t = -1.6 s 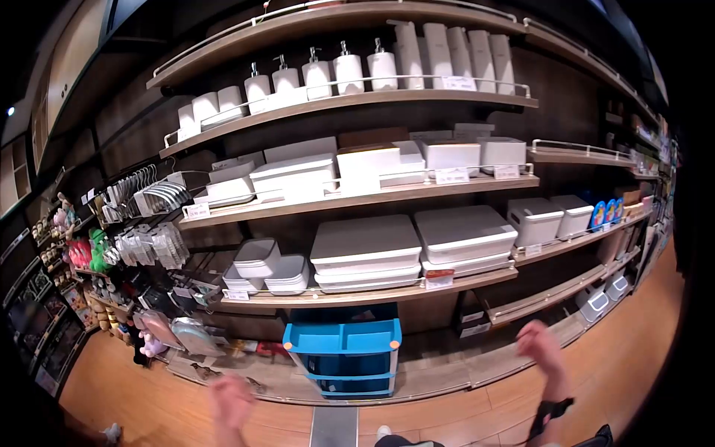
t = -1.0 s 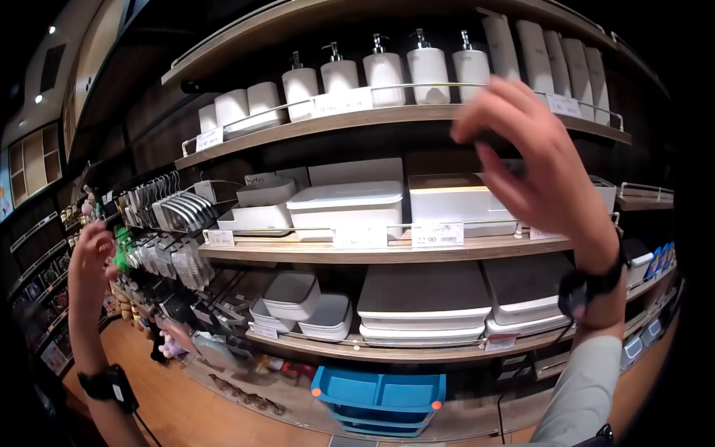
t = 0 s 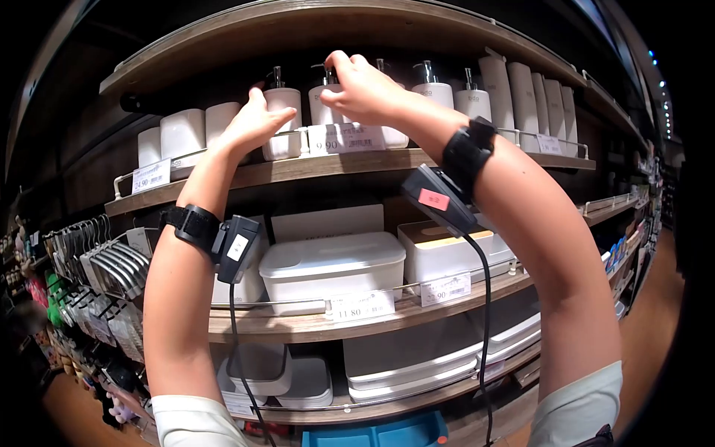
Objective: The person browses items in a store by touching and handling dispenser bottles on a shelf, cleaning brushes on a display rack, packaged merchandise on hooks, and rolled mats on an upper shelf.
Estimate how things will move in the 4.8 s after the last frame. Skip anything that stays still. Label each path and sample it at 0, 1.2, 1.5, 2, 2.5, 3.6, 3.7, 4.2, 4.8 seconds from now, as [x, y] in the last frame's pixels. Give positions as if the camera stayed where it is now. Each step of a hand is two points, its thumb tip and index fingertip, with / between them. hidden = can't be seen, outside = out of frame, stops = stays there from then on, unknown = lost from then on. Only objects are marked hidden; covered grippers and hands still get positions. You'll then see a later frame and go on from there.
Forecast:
right hand: [325, 93]/[334, 64] [371, 91]/[395, 68] [364, 106]/[396, 69] [375, 89]/[396, 62] [426, 95]/[444, 66] [463, 113]/[496, 78] [462, 121]/[498, 88] [466, 120]/[502, 92] [586, 99]/[586, 79]

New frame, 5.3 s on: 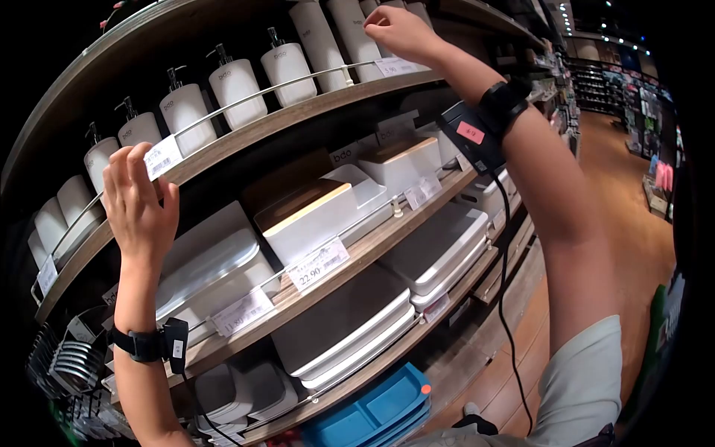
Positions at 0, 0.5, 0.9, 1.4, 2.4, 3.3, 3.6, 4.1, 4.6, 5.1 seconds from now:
tall white toothbrush case: [320, 46] [324, 46] [301, 52] [292, 53] [326, 49] stops
left hand: [154, 182]/[146, 145] [319, 132]/[317, 80] [315, 114]/[308, 74] [316, 132]/[304, 99] stops
right hand: [366, 30]/[368, 23] [319, 49]/[341, 24] [307, 50]/[309, 36] [298, 48]/[292, 48] [381, 34]/[396, 12] [390, 42]/[393, 41] [396, 41]/[395, 36] [417, 25]/[423, 20] [415, 39]/[421, 33] [432, 31]/[443, 23]

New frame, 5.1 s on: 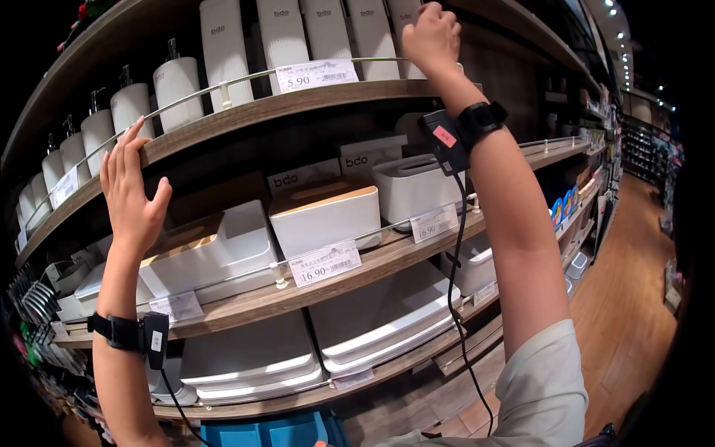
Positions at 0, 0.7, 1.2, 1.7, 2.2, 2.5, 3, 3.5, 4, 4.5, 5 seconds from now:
left hand: [157, 182]/[145, 141] [158, 181]/[146, 141] [156, 198]/[146, 138] [296, 394]/[302, 359] outside/[356, 431] outside [562, 428]/[568, 422] [574, 370]/[577, 374] [593, 289]/[596, 289] [606, 282]/[608, 283] [613, 248]/[616, 249]
right hand: [412, 24]/[435, 13] [418, 38]/[421, 45] [432, 42]/[431, 34] [396, 418]/[378, 413] [458, 445]/[466, 435] outside outside/[575, 446] [588, 392]/[585, 388] [616, 320]/[613, 315] [631, 296]/[628, 293] [639, 259]/[636, 258]

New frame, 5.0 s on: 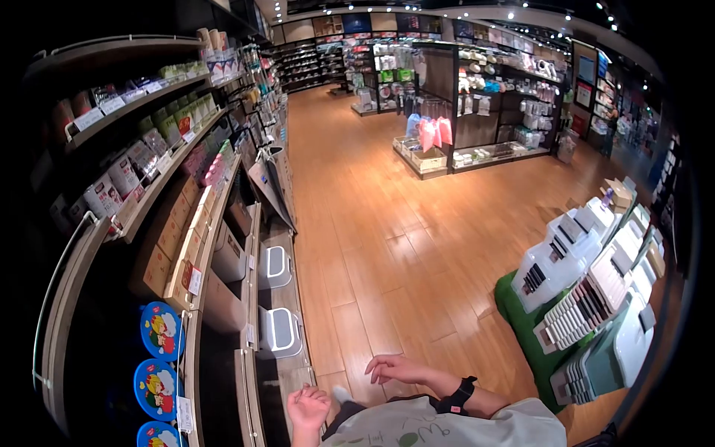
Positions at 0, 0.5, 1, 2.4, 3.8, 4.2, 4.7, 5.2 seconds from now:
left hand: [298, 392]/[305, 389] [277, 305]/[283, 304] [302, 286]/[304, 286] [310, 137]/[313, 137] [301, 128]/[303, 127] [294, 118]/[295, 118] [298, 108]/[299, 107] [283, 104]/[284, 104]
right hand: [379, 368]/[369, 370] [350, 315]/[342, 315] [335, 271]/[328, 274] [336, 140]/[334, 141] [330, 116]/[330, 116] [317, 111]/[317, 112] [321, 102]/[321, 102] [305, 100]/[305, 100]

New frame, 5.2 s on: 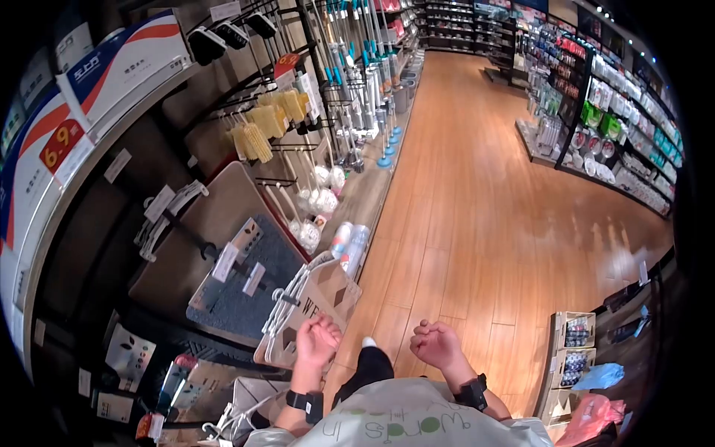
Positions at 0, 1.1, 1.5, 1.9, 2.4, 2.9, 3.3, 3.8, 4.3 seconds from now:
bunch of yellow cleaning brushes: [249, 143] [249, 142] [250, 145] [257, 123] [254, 133] [248, 151] [247, 148] [251, 140] [248, 129]
left hand: [316, 319]/[321, 316] [260, 140]/[244, 144] [259, 144]/[247, 148] [244, 111]/[232, 114] [221, 113]/[224, 118] [233, 126]/[215, 125] [224, 131]/[212, 134] [224, 123]/[224, 123] [247, 131]/[239, 132]
right hand: [430, 328]/[429, 325] [424, 179]/[423, 176] [394, 164]/[393, 162] [345, 143]/[338, 141] [248, 102]/[235, 111] [220, 113]/[210, 127] [227, 104]/[220, 115] [236, 107]/[225, 115] [257, 130]/[251, 123]

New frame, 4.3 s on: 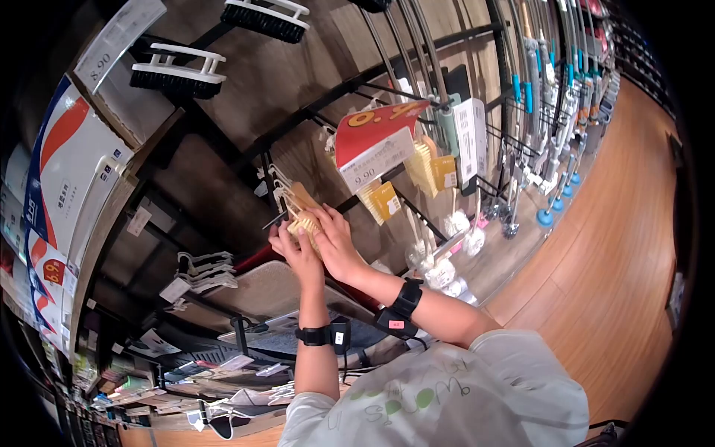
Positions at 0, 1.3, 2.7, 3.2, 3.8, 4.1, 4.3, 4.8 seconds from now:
bunch of yellow cleaning brushes: [305, 220] [312, 232] [313, 234] [313, 231] hidden hidden hidden hidden
left hand: [298, 228]/[289, 219] [308, 250]/[301, 236] [308, 266]/[305, 243] [371, 291]/[378, 274] [588, 255]/[584, 244] [624, 250]/[628, 272] [638, 241]/[641, 267] [637, 172]/[643, 196]
right hand: [315, 232]/[312, 208] [346, 273]/[355, 235] [342, 238]/[331, 234] [400, 270]/[384, 272] [610, 252]/[592, 244] [649, 288]/[637, 269] [656, 284]/[645, 263] [656, 206]/[646, 192]

